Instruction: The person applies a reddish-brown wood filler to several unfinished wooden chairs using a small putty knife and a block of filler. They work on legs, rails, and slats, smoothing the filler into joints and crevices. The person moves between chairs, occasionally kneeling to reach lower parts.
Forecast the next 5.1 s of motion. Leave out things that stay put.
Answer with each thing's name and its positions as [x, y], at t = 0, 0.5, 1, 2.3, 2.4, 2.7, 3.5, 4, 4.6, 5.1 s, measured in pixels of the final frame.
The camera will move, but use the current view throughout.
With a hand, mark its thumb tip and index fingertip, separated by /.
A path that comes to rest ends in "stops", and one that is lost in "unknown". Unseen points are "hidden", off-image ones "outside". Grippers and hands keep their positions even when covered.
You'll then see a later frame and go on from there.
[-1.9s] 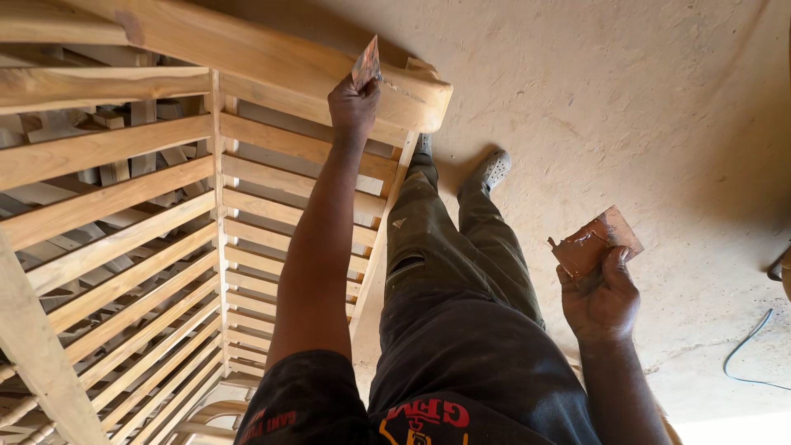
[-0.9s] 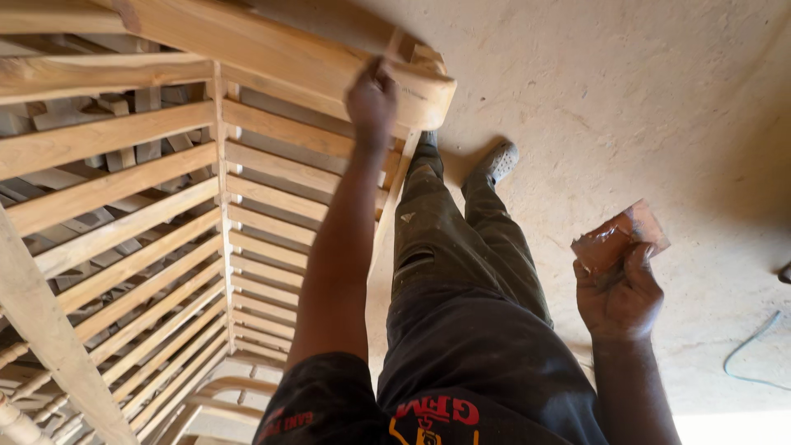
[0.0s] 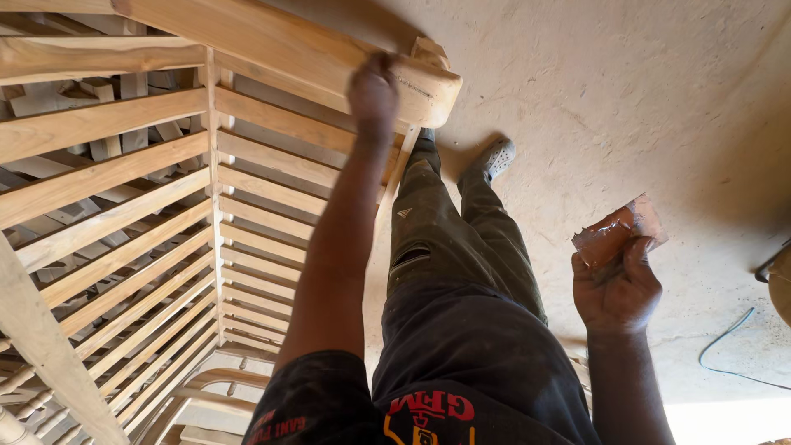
dark metal putty scraper: [393, 59] [440, 86] [372, 55] [370, 34] [361, 27] [364, 32] [438, 84] [507, 150] [416, 200] [418, 210]
square plate coated with reddish-brown filler: [619, 234] [619, 233] [624, 229] [638, 236] [635, 237] [626, 232] [629, 225] [630, 226] [601, 234] [574, 208]
left hand: [401, 66]/[408, 71] [413, 77]/[412, 82] [395, 63]/[392, 65] [383, 47]/[381, 49] [375, 39]/[372, 38] [377, 47]/[376, 44] [424, 75]/[418, 80] [494, 137]/[495, 135] [422, 210]/[413, 197] [423, 211]/[420, 199]
right hand: [648, 237]/[621, 223] [653, 237]/[625, 219] [658, 234]/[630, 216] [672, 243]/[648, 234] [670, 240]/[647, 231] [660, 234]/[636, 226] [664, 226]/[637, 217] [665, 229]/[637, 217] [633, 233]/[610, 225] [606, 204]/[581, 193]

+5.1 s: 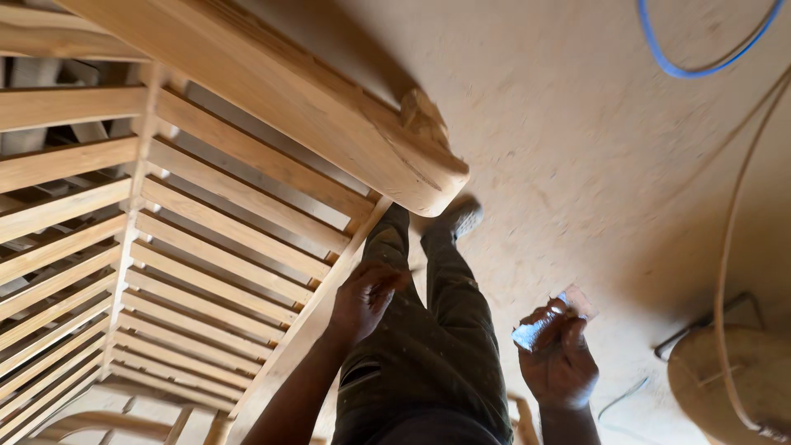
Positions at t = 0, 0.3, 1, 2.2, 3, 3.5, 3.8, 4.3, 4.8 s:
dark metal putty scraper: [387, 284] [433, 277] outside [447, 247] [398, 160] [402, 165] [387, 160] [398, 151] [393, 159]
square plate coated with reddish-brown filler: [552, 320] [590, 312] [615, 346] [618, 303] [578, 365] [571, 364] [577, 369] [568, 367] [579, 370]
left hand: [392, 286]/[391, 272] [425, 293]/[422, 270] outside [442, 260]/[463, 245] [399, 177]/[426, 152] [399, 168]/[427, 149] [394, 169]/[412, 149] [401, 173]/[408, 154] [397, 166]/[411, 159]
right hand: [585, 324]/[562, 306] [634, 319]/[599, 305] [653, 357]/[606, 330] [643, 324]/[630, 295] [609, 385]/[595, 352] [597, 384]/[585, 346] [606, 390]/[593, 353] [601, 389]/[585, 353] [611, 393]/[596, 353]

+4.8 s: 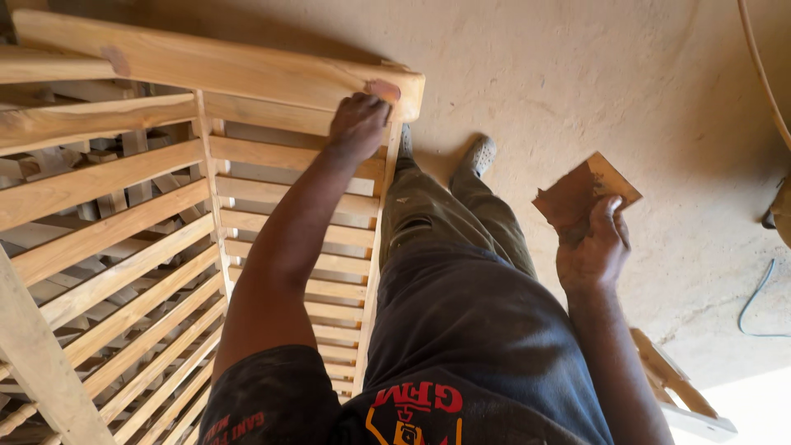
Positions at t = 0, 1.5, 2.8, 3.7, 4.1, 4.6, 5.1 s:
dark metal putty scraper: [374, 101] [381, 81] [350, 95] [369, 74] [401, 84] [437, 113] [419, 130]
square plate coated with reddish-brown filler: [587, 195] [592, 193] [601, 202] [592, 190] [588, 187] [595, 183] [582, 138]
left hand: [380, 107]/[387, 96] [393, 75]/[380, 71] [348, 92]/[367, 63] [372, 69]/[366, 62] [407, 90]/[385, 63] [442, 122]/[434, 114] [430, 137]/[434, 119]
right hand: [617, 197]/[599, 178] [622, 195]/[602, 178] [631, 203]/[612, 187] [620, 189]/[602, 174] [616, 186]/[599, 173] [627, 183]/[608, 165] [613, 134]/[588, 118]

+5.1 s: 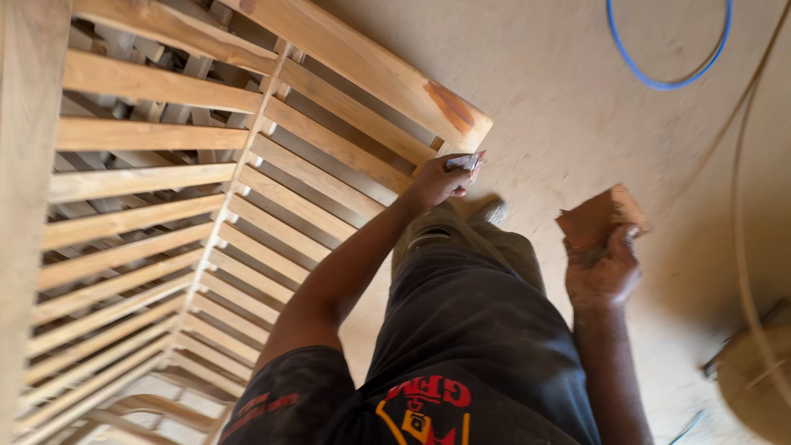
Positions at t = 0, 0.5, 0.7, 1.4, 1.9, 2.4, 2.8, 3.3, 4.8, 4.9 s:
dark metal putty scraper: [465, 163] [471, 198] [461, 243] [434, 338] [388, 370] [378, 422] outside outside outside outside
square plate coated with reddish-brown filler: [603, 220] [555, 176] [509, 206] [461, 279] [390, 311] [349, 397] outside outside outside outside
left hand: [473, 172]/[479, 159] [461, 201]/[465, 182] [448, 256]/[436, 225] [439, 355]/[423, 335] [412, 371]/[390, 373] [387, 418]/[370, 421] outside outside [400, 440]/[399, 406] outside/[389, 412]
right hand: [632, 224]/[612, 206] [587, 165]/[553, 154] [532, 190]/[502, 193] [471, 264]/[448, 265] [389, 308]/[376, 304] [333, 396]/[336, 396] outside outside outside outside

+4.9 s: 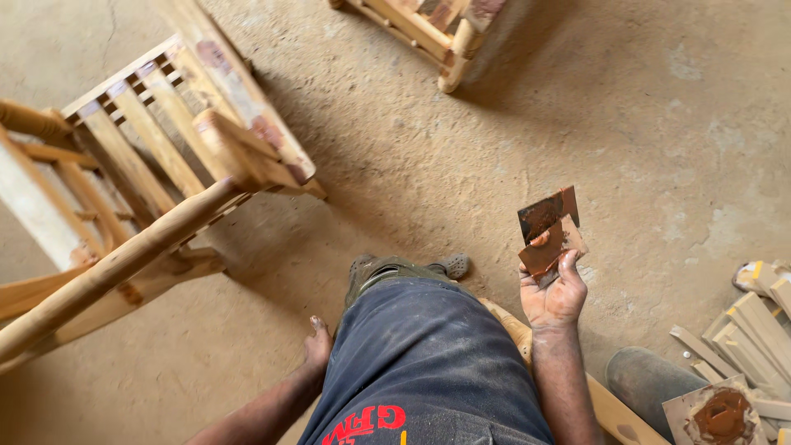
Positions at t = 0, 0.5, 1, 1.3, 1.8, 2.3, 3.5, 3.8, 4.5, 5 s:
dark metal putty scraper: [548, 214] [635, 209] [704, 146] [732, 121] outside outside outside [785, 397] [737, 401] [739, 383]
square plate coated with reddish-brown filler: [552, 247] [631, 242] [688, 187] [730, 171] outside outside [730, 365] [712, 334] [699, 371] [697, 372]
left hand: [317, 309]/[324, 330] [407, 201]/[380, 196] [683, 134]/[684, 143] [716, 110]/[713, 121] [781, 79]/[786, 77] outside outside [785, 397]/[773, 409] [725, 400]/[720, 410] [734, 380]/[719, 379]
right hand: [578, 250]/[560, 235] [656, 249]/[640, 231] [720, 191]/[701, 173] [766, 172]/[745, 155] outside outside [731, 369]/[721, 370] [716, 346]/[699, 338] [689, 385]/[687, 378] [686, 385]/[686, 382]

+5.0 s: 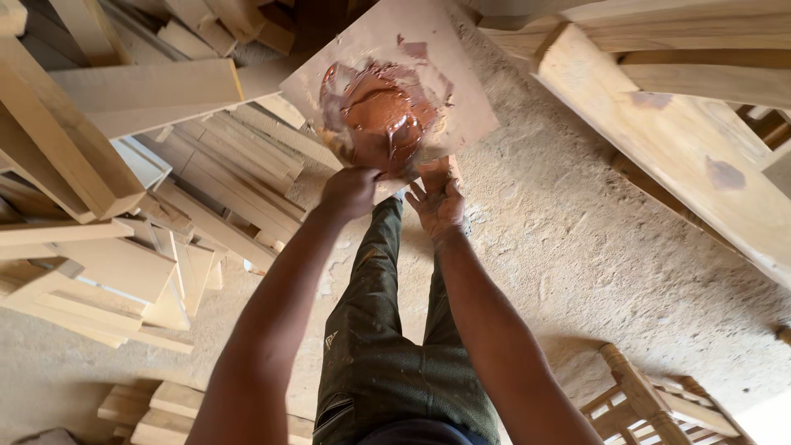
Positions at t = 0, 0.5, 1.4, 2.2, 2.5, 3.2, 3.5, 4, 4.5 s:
dark metal putty scraper: [366, 167] [455, 317] [743, 441] outside outside outside outside outside hidden
square plate coated with reddish-brown filler: [438, 176] [491, 239] [694, 423] outside outside outside outside outside outside
left hand: [384, 176]/[391, 163] [426, 340]/[464, 330] [699, 417]/outside outside outside outside outside outside unknown
right hand: [458, 156]/[431, 144] [531, 233]/[487, 198] outside/[717, 412] outside outside outside outside outside unknown

